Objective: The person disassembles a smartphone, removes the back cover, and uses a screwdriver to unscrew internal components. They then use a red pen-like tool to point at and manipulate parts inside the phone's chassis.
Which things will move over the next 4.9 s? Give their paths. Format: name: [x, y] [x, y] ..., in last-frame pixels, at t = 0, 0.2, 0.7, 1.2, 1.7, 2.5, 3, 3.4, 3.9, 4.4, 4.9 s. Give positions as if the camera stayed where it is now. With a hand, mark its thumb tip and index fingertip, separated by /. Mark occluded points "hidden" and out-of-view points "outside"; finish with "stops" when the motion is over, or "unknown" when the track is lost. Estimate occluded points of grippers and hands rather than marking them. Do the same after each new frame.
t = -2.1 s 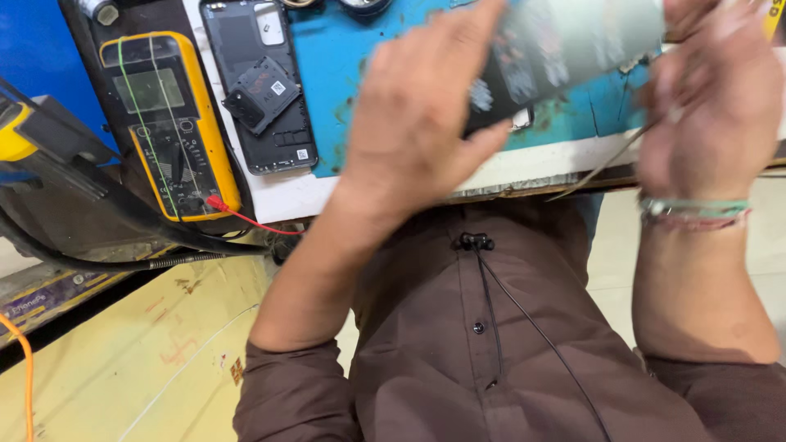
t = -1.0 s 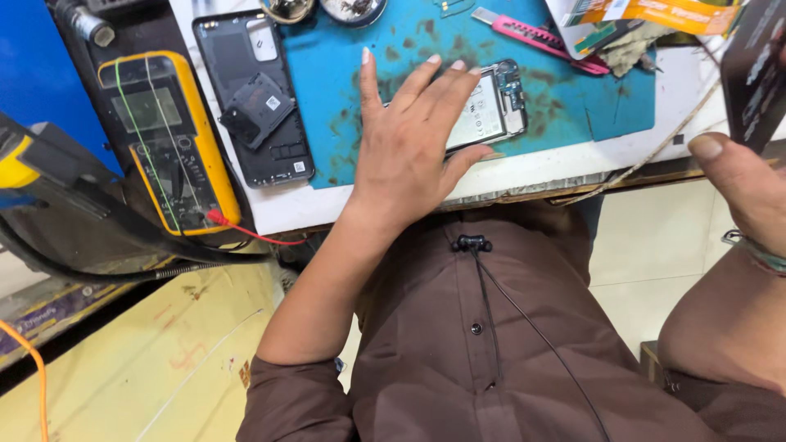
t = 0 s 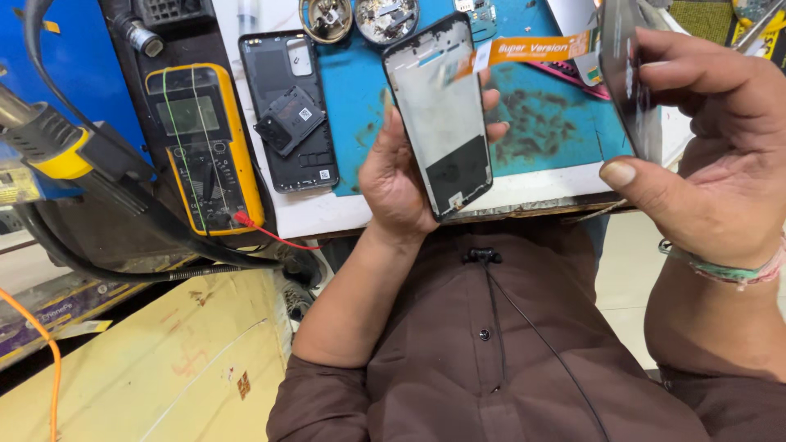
opened smartphone chassis: [440, 119] [441, 122] [423, 114] [434, 127] [443, 136] [461, 144] [456, 143] [438, 134] [468, 139] [473, 147] [483, 154]
phone display panel with orange flex cable: [626, 76] [626, 71] [601, 84] [614, 88] [631, 78] [652, 72] [596, 86] [573, 127] [524, 146] [508, 147] [496, 153]
left hand: [384, 110]/[452, 73] [387, 115]/[454, 76] [379, 127]/[434, 80] [400, 152]/[438, 90] [404, 157]/[452, 96] [435, 169]/[468, 106] [430, 170]/[461, 105] [411, 168]/[438, 105] [470, 216]/[455, 121] [477, 229]/[456, 116] [481, 234]/[475, 129]
right hand: [603, 165]/[663, 82] [606, 152]/[661, 77] [596, 180]/[634, 99] [606, 194]/[638, 102] [615, 184]/[664, 97] [628, 158]/[672, 88] [578, 189]/[628, 100] [549, 205]/[603, 123] [519, 237]/[533, 154] [502, 239]/[519, 161] [482, 243]/[504, 157]

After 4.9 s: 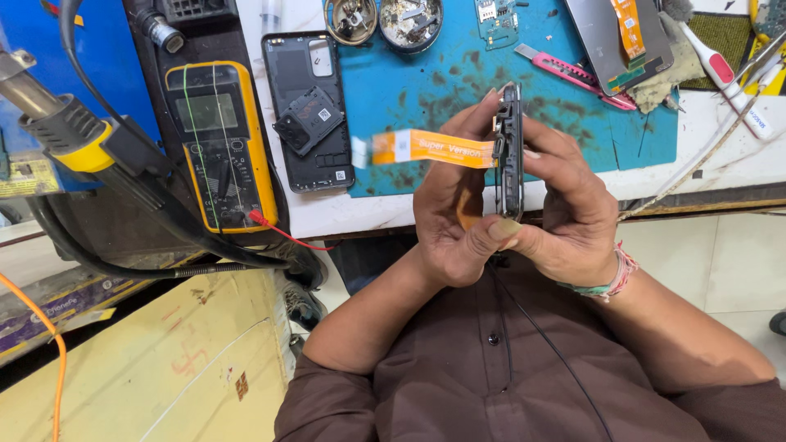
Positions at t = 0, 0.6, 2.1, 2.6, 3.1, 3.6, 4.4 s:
opened smartphone chassis: [505, 152] [514, 165] [490, 118] [468, 112] [484, 110] stops
phone display panel with orange flex cable: [517, 152] [528, 165] hidden hidden hidden hidden hidden
left hand: [502, 230]/[497, 128] [517, 237]/[501, 144] [495, 159]/[494, 68] [520, 166]/[519, 99] [509, 134]/[502, 103] [513, 136]/[510, 69] [516, 130]/[514, 68]
right hand: [497, 241]/[524, 157] [494, 227]/[512, 165] [554, 136]/[562, 102] [535, 164]/[515, 139] [533, 115]/[535, 80] [543, 110]/[543, 96] [539, 115]/[543, 107]

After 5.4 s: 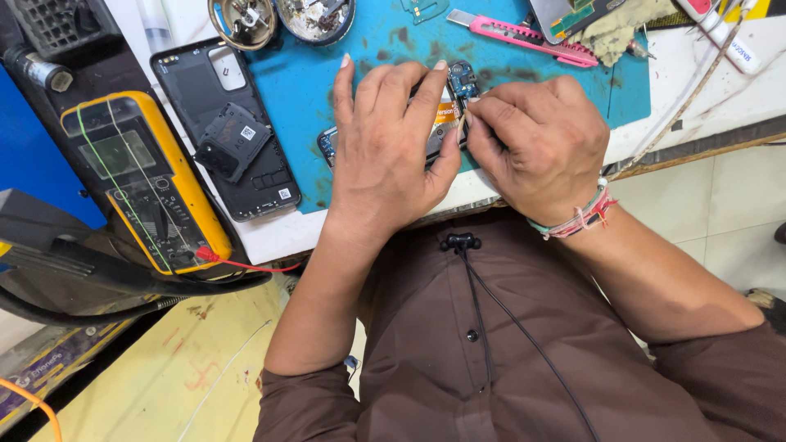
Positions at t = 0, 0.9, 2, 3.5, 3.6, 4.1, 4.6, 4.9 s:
opened smartphone chassis: [424, 117] [415, 119] [406, 123] [372, 124] [369, 121] [375, 124] [375, 121] [378, 118]
left hand: [455, 134]/[441, 65] [457, 127]/[457, 69] [467, 142]/[456, 71] [399, 194]/[386, 177] [433, 197]/[424, 175] [433, 186]/[430, 159] stops
right hand: [481, 119]/[477, 107] [507, 89]/[511, 78] [475, 98]/[497, 81] [477, 137]/[475, 108] [472, 126]/[475, 103] [459, 167]/[455, 157] [462, 177]/[453, 151] [463, 185]/[453, 152]

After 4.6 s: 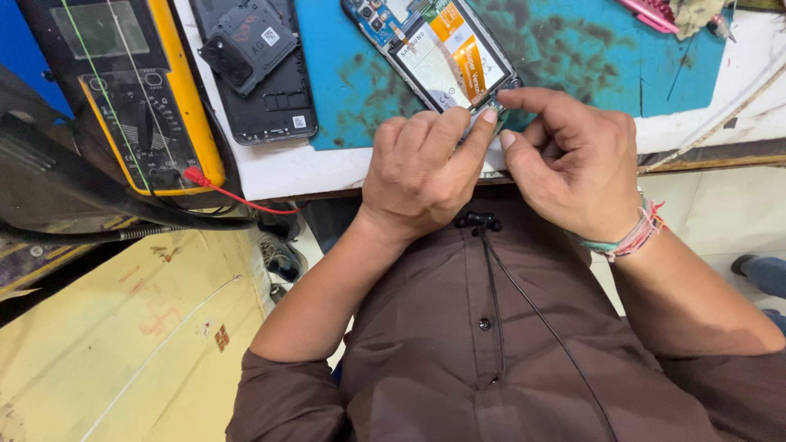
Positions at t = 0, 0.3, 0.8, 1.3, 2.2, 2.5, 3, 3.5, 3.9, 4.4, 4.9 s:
right hand: [512, 132]/[508, 101] [511, 142]/[506, 103] [512, 141]/[504, 107] [518, 143]/[496, 103] [547, 63]/[527, 36] outside [548, 58]/[508, 46] [546, 73]/[546, 57] [504, 67]/[526, 44] [509, 78]/[532, 63] [521, 60]/[544, 37]

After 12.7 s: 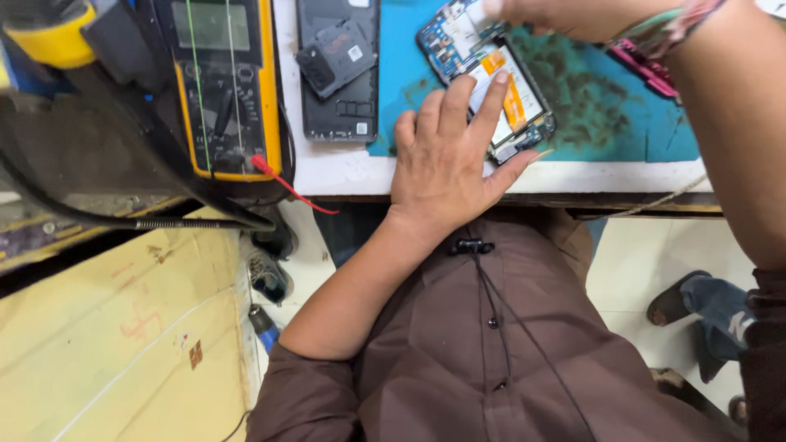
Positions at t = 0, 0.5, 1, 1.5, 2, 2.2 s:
opened smartphone chassis: [486, 80] [485, 82] [497, 91] [509, 101] [507, 108] [502, 106]
left hand: [533, 155]/[499, 73] [532, 150]/[498, 69] [502, 151]/[475, 90] [475, 153]/[454, 94] [489, 158]/[469, 84] [488, 156]/[469, 82]

